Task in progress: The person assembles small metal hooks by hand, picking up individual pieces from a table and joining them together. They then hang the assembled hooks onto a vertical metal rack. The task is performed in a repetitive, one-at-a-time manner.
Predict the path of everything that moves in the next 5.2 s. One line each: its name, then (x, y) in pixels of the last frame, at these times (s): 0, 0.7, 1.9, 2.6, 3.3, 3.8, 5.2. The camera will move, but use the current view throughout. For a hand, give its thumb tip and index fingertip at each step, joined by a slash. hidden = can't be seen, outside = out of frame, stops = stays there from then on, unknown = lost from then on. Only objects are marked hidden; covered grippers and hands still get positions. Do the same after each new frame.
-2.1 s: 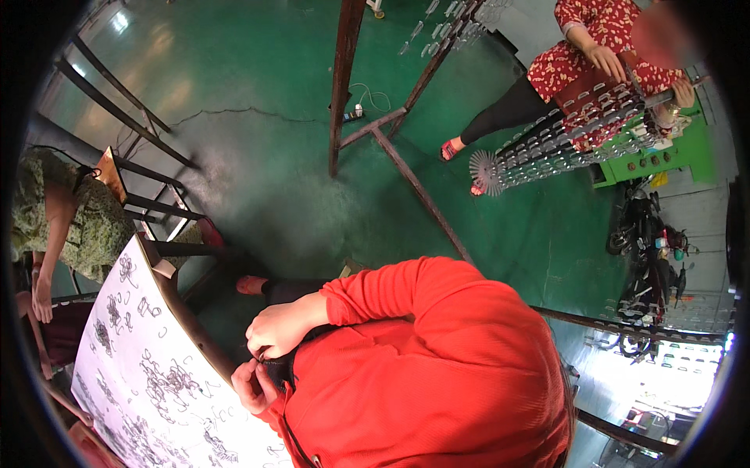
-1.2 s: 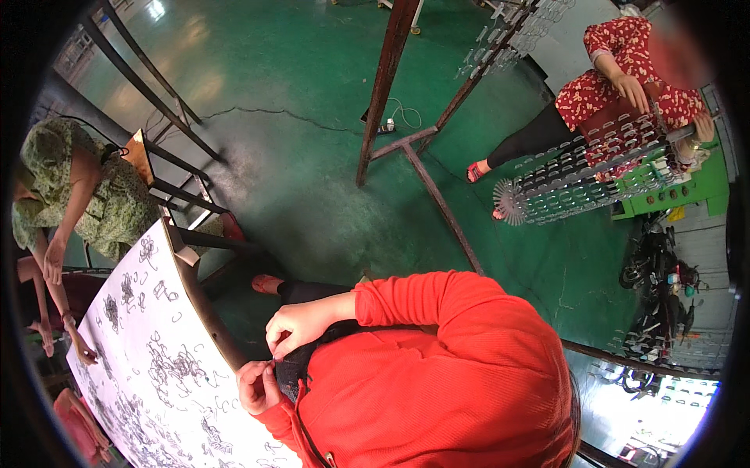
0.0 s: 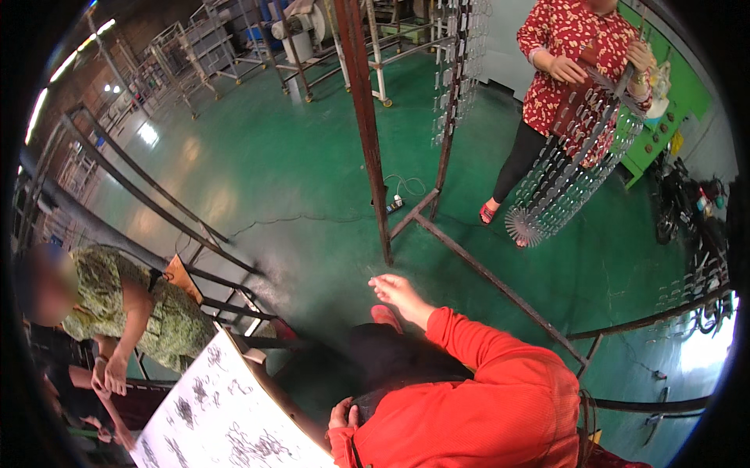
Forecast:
small metal wire hook: (373, 278) (441, 224) (482, 184) (534, 96) (527, 103) (521, 110) (515, 129)
left hand: (354, 407)/(348, 398) (337, 336)/(334, 327) (381, 281)/(384, 273) (508, 71)/(515, 72) (482, 19)/(472, 11) (455, 117)/(435, 78) (360, 190)/(366, 177)
right hand: (377, 278)/(370, 283) (439, 229)/(432, 233) (486, 193)/(479, 195) (535, 101)/(528, 100) (497, 2)/(488, 2) (523, 121)/(515, 118) (516, 141)/(509, 137)

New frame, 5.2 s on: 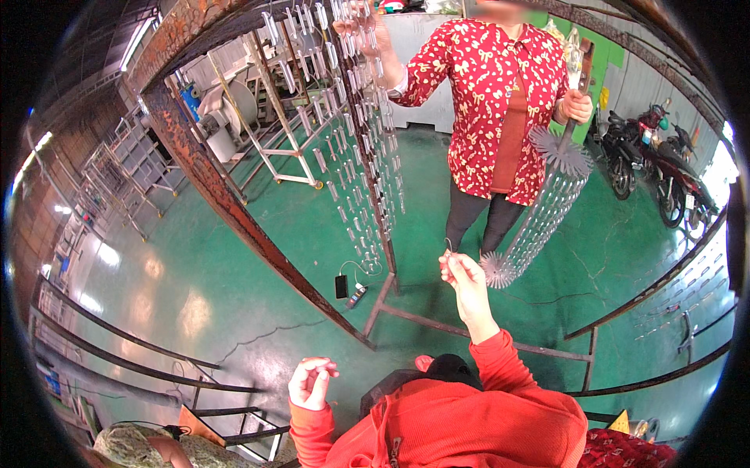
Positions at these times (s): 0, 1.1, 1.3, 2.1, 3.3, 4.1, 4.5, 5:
small metal wire hook: (448, 246) (438, 289) (437, 303) (383, 300) (367, 298) (371, 278) (371, 247) hidden
chain of hooked metal loops: hidden hidden hidden (310, 225) (327, 230) (362, 232) stops
left hand: (325, 372)/(326, 362) (354, 377)/(360, 372) (359, 344)/(364, 341) (362, 289)/(360, 287) (355, 281)/(347, 266) (335, 271)/(330, 260) (317, 254)/(312, 243) (304, 276)/(304, 262)
right hand: (452, 260)/(444, 257) (442, 301)/(434, 301) (441, 313)/(433, 314) (390, 300)/(384, 300) (379, 303)/(374, 300) (377, 283)/(378, 280) (378, 251)/(378, 244) (308, 37)/(310, 35)

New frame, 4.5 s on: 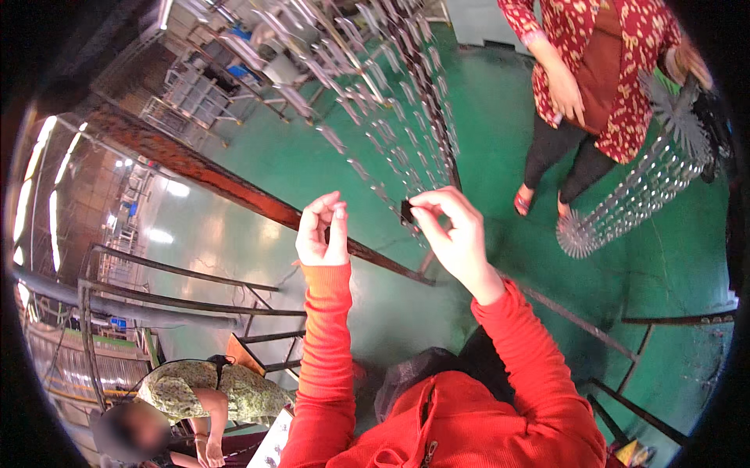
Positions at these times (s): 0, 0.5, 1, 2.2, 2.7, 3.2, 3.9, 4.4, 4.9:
small metal wire hook: (408, 205) hidden hidden hidden hidden hidden hidden hidden (402, 219)
chain of hooked metal loops: (332, 138) (332, 138) (332, 138) (332, 138) (332, 138) (332, 138) (332, 138) (332, 138) (342, 169)
left hand: (340, 210)/(333, 195) (297, 258)/(290, 245) (320, 230)/(322, 219) (349, 238)/(341, 214) (343, 249)/(338, 229) (346, 273)/(343, 257) (354, 280)/(353, 264) (365, 257)/(365, 244) (392, 216)/(383, 204)
right hand: (418, 210)/(417, 202) outside (399, 152)/(400, 148) (528, 270)/(551, 248) (686, 337)/(698, 364) (569, 309)/(602, 309) (663, 322)/(680, 351) (546, 276)/(549, 269) (410, 226)/(416, 218)

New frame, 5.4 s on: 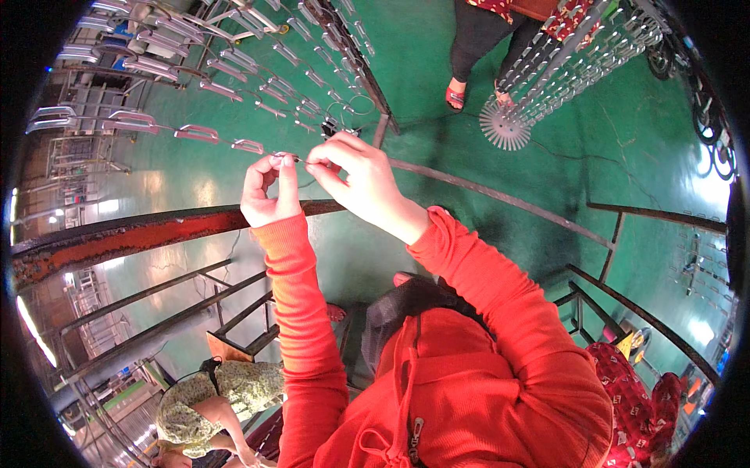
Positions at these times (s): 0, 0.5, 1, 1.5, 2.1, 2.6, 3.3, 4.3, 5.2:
small metal wire hook: (302, 161) (360, 163) (351, 152) (351, 157) (361, 160) (365, 167) (364, 144) (350, 142) (342, 136)
chain of hooked metal loops: (197, 133) (195, 138) (188, 152) (183, 148) (171, 170) (165, 168) (171, 174) (181, 160) (211, 179)
chain of hooked metal loops: (220, 90) (220, 90) (205, 95) (211, 95) (194, 130) (192, 118) (183, 121) (199, 102) (213, 148)
left hand: (286, 158)/(281, 158) (337, 154)/(317, 145) (334, 154)/(328, 152) (341, 158)/(337, 156) (362, 171)/(352, 163) (359, 167)/(354, 163) (332, 164)/(328, 149) (335, 152)/(333, 144) (304, 158)/(309, 148)
right hand: (313, 168)/(318, 164) (366, 168)/(370, 164) (363, 155)/(364, 150) (359, 160)/(362, 155) (367, 162)/(366, 154) (371, 171)/(373, 167) (370, 145)/(372, 142) (359, 144)/(360, 139) (348, 144)/(353, 141)

